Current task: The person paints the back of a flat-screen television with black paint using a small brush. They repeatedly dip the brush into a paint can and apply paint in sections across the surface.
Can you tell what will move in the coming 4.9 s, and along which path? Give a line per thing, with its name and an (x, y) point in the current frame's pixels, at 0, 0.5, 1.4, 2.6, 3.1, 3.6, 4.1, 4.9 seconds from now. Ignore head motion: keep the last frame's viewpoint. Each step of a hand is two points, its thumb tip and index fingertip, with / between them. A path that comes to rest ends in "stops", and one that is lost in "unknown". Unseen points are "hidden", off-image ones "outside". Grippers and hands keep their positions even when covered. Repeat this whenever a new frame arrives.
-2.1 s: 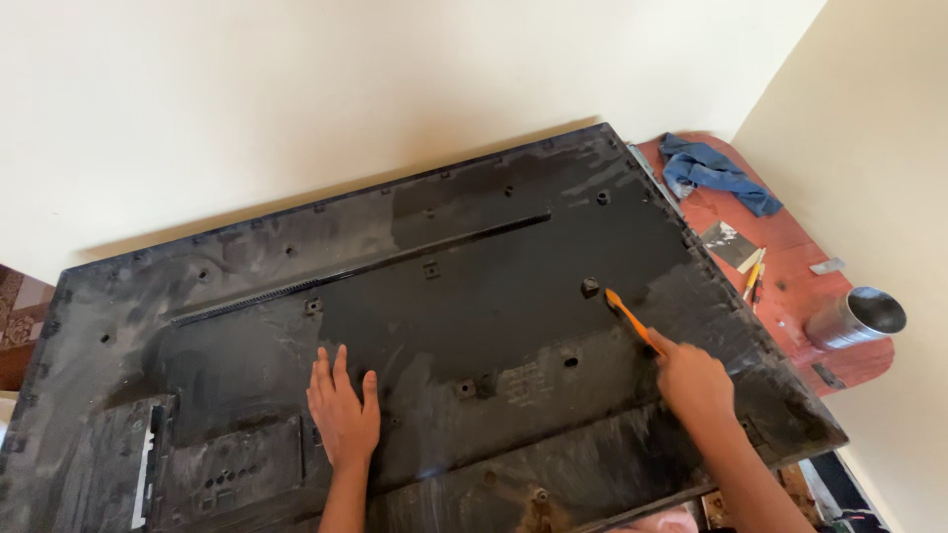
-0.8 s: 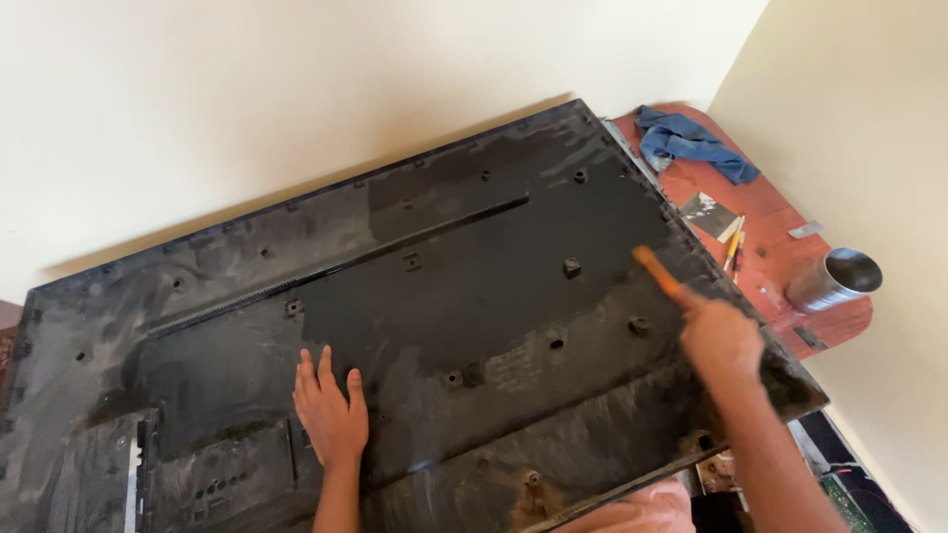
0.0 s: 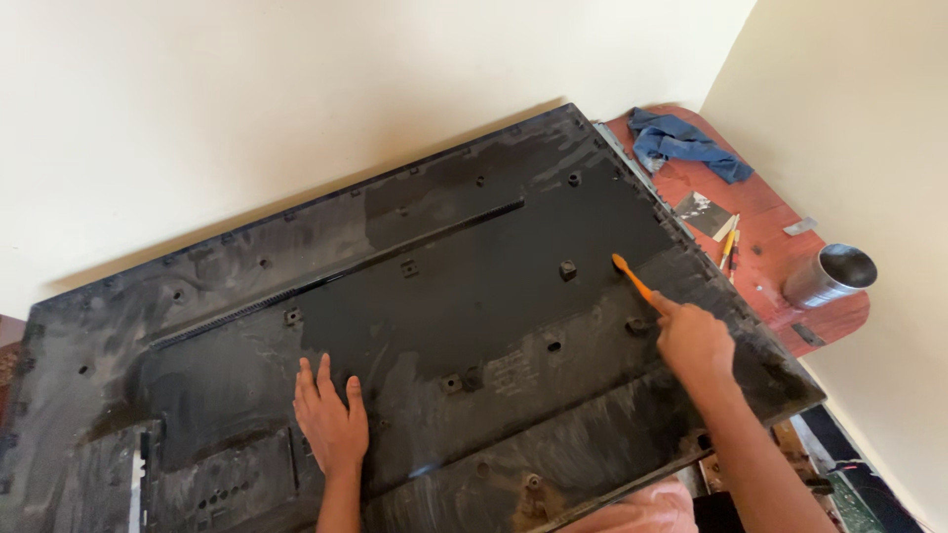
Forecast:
orange toothbrush: (641, 289) (635, 315) (658, 312) (646, 331) (677, 317) (617, 327) (641, 305) (652, 300)
right hand: (669, 318)/(661, 296) (668, 339)/(657, 314) (684, 340)/(680, 331) (662, 366)/(650, 338) (701, 356)/(682, 333) (654, 360)/(638, 340) (673, 337)/(661, 311) (685, 332)/(672, 305)

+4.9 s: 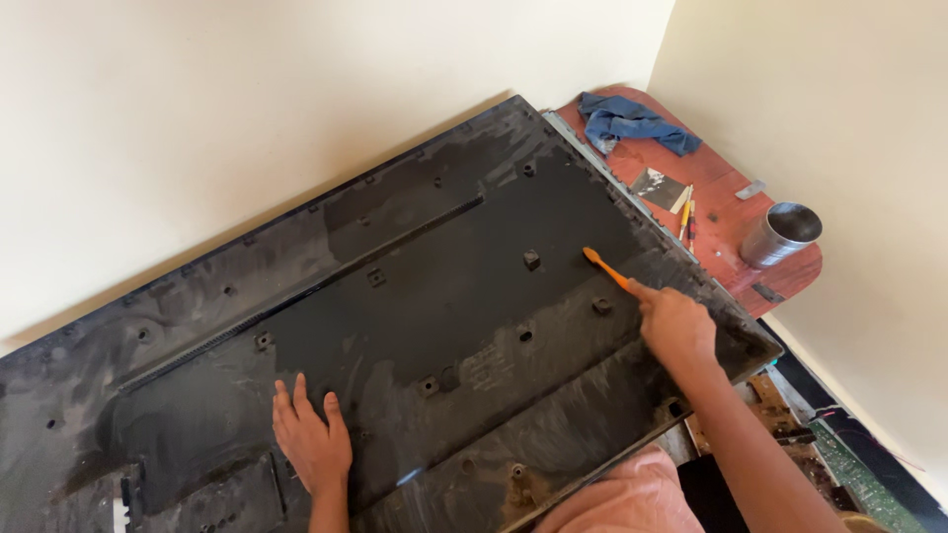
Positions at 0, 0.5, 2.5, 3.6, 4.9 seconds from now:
orange toothbrush: (619, 280) (668, 272) (763, 256) (488, 348) (312, 249)
right hand: (654, 306)/(639, 282) (691, 304)/(680, 280) (781, 292)/(759, 268) (531, 360)/(496, 340) (342, 261)/(321, 255)

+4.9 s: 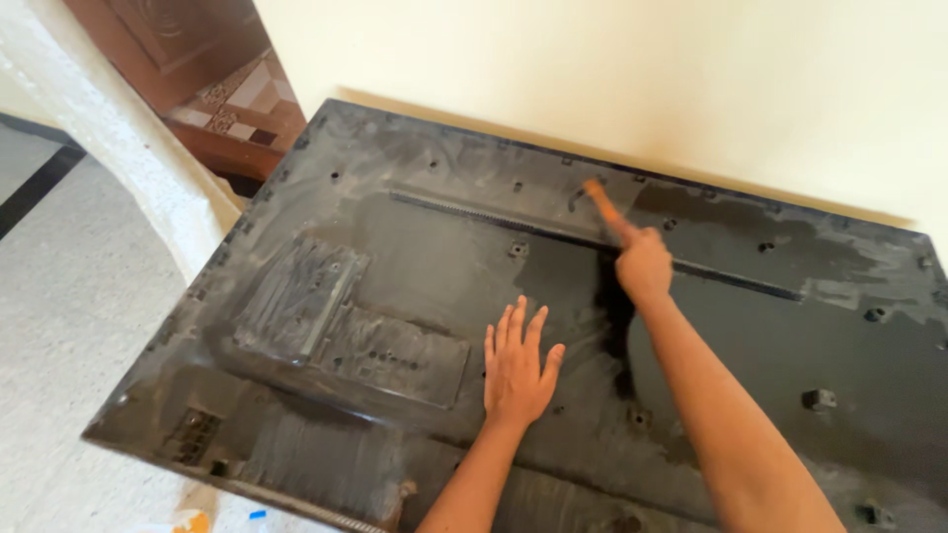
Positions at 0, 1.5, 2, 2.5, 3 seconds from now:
orange toothbrush: (610, 213) (660, 239) (643, 228) (640, 240) (668, 267)
right hand: (625, 245)/(611, 224) (665, 271)/(656, 241) (650, 265)/(641, 236) (644, 276)/(636, 244) (687, 297)/(672, 270)

